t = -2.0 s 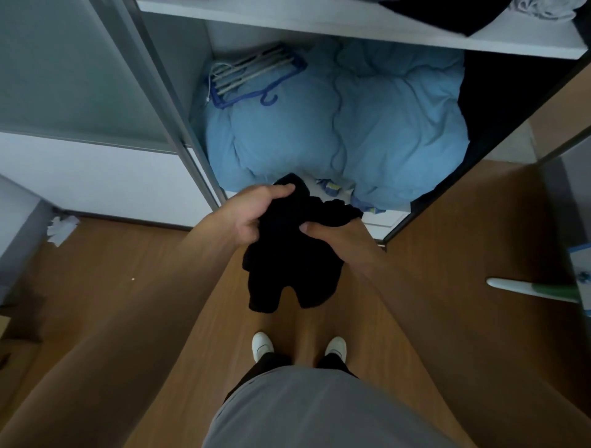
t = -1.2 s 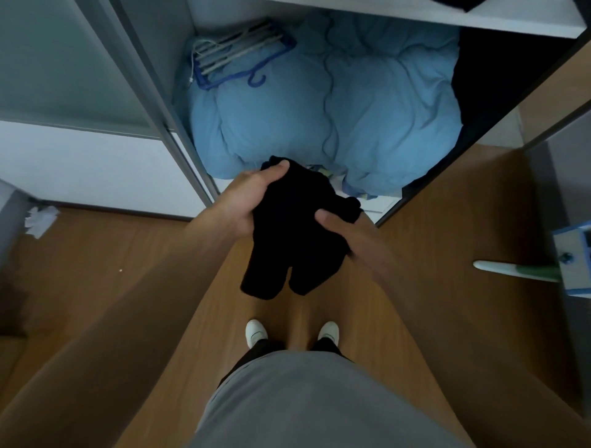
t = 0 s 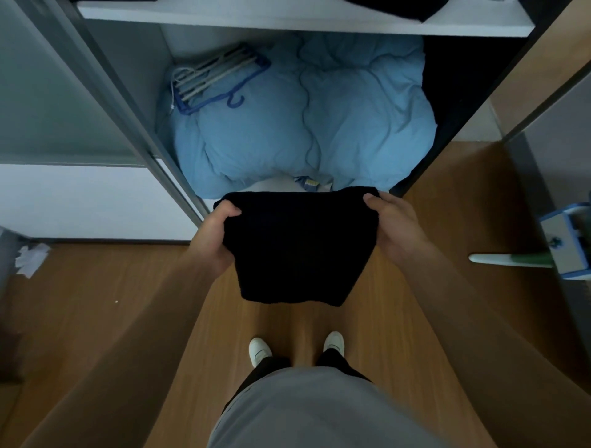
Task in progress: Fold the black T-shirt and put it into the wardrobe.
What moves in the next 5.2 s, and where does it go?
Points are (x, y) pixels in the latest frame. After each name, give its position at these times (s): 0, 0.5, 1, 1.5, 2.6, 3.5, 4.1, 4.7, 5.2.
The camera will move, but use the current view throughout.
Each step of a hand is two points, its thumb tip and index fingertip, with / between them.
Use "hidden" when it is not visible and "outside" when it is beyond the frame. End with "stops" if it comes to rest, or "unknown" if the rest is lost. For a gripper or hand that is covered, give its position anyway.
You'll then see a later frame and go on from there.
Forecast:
black T-shirt: (300, 242) (302, 239) (297, 254) (301, 253) (327, 203) (301, 226) (301, 250) (304, 237) (308, 221)
left hand: (244, 212)/(256, 206) (247, 221)/(237, 178) (265, 234)/(265, 210) (254, 235)/(262, 213) (266, 170)/(264, 151) (267, 200)/(279, 181) (290, 199)/(304, 198) (282, 195)/(281, 182) (247, 170)/(254, 177)
right hand: (361, 197)/(354, 194) (367, 199)/(356, 197) (352, 249)/(345, 228) (353, 236)/(368, 248) (354, 174)/(334, 118) (372, 207)/(357, 200) (307, 221)/(318, 219) (325, 218)/(340, 216) (395, 172)/(360, 181)

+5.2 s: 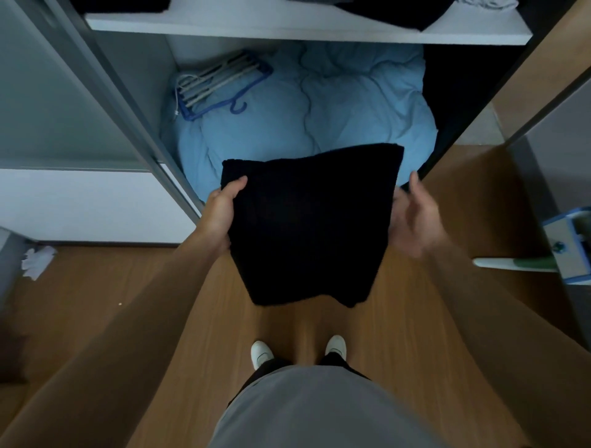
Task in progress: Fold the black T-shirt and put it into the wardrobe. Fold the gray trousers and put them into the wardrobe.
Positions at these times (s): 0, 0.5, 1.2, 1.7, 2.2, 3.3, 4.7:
black T-shirt: (309, 226) (299, 257) (230, 266) (160, 145) outside outside outside
left hand: (249, 176)/(256, 183) (258, 223)/(249, 225) (186, 270)/(194, 229) (72, 105)/(83, 118) outside outside outside
right hand: (395, 179)/(361, 187) (338, 226)/(338, 232) (280, 252)/(282, 249) (215, 104)/(222, 108) outside outside outside

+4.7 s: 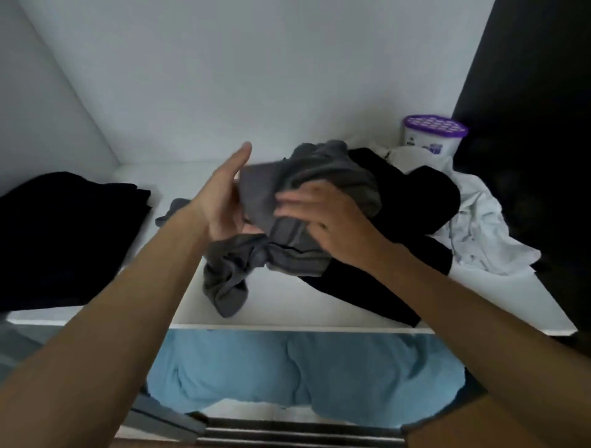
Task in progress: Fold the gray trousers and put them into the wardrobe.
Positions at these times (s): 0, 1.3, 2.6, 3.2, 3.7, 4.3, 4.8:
gray trousers: (286, 212) outside outside outside outside outside outside
left hand: (263, 155)/(283, 188) outside outside outside outside outside outside
right hand: (309, 218)/(279, 209) outside outside outside outside outside outside

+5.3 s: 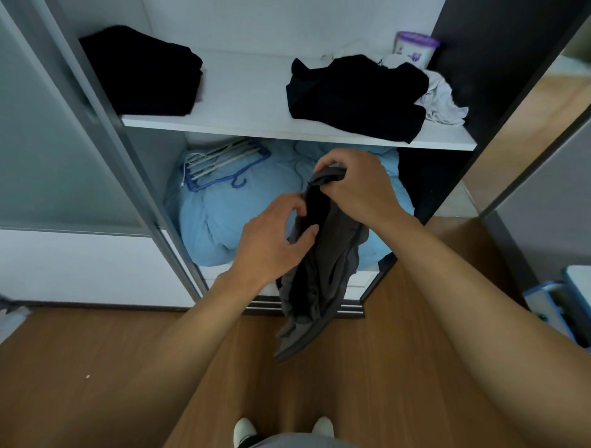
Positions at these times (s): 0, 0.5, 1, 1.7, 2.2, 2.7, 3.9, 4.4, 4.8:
gray trousers: (321, 263) (303, 257) (283, 261) (285, 241) (305, 250) (312, 259) (304, 282) (308, 282) (314, 289)
left hand: (313, 226)/(304, 216) (281, 216)/(266, 229) (270, 191)/(271, 195) (252, 177)/(247, 193) (287, 205)/(290, 196) (305, 228)/(303, 216) (265, 207)/(289, 226) (293, 223)/(305, 233) (289, 257)/(297, 257)
right hand: (323, 183)/(313, 174) (316, 178)/(306, 168) (288, 215)/(293, 203) (317, 209)/(318, 190) (328, 211)/(322, 175) (342, 212)/(338, 205) (340, 234)/(334, 236) (350, 255)/(341, 256) (378, 234)/(347, 247)

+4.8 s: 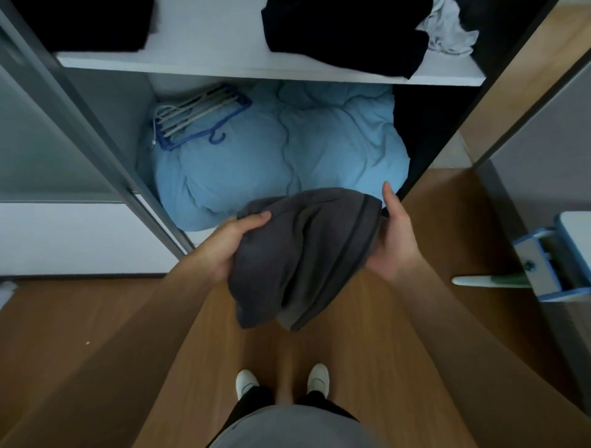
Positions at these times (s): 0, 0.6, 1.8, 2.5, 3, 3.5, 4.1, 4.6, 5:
gray trousers: (303, 251) (308, 256) (294, 256) (270, 252) (273, 259) (277, 249) (278, 257) (278, 253) (279, 252)
left hand: (273, 218)/(282, 217) (260, 222)/(270, 223) (256, 200)/(269, 202) (253, 212)/(255, 205) (239, 206)/(234, 204) (229, 203)/(243, 196) (247, 227)/(244, 201) (233, 215)/(225, 212) (238, 226)/(231, 228)
right hand: (374, 187)/(338, 204) (354, 190)/(337, 201) (326, 232)/(320, 223) (289, 240)/(283, 222) (321, 222)/(321, 220) (329, 217)/(317, 211) (316, 237)/(316, 216) (323, 219)/(332, 213) (330, 207)/(343, 209)

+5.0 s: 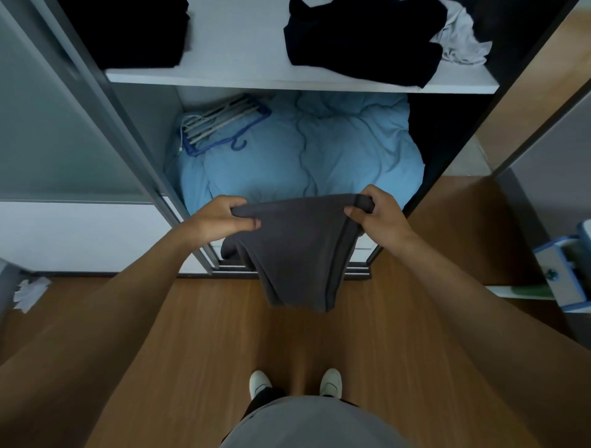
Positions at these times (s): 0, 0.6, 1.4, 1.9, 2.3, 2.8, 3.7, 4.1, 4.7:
gray trousers: (297, 248) (317, 238) (296, 249) (298, 258) (307, 263) (274, 267) (237, 184) (203, 10) outside
left hand: (260, 223)/(253, 225) (273, 213)/(278, 214) (259, 183)/(272, 196) (222, 223)/(254, 238) (279, 242)/(273, 227) (249, 225)/(217, 214) (194, 163)/(185, 152) outside outside
right hand: (345, 206)/(358, 208) (363, 188)/(356, 185) (341, 225)/(325, 223) (339, 211)/(320, 215) (343, 205)/(326, 212) (311, 242)/(323, 210) (286, 157)/(295, 139) outside (268, 3)/outside

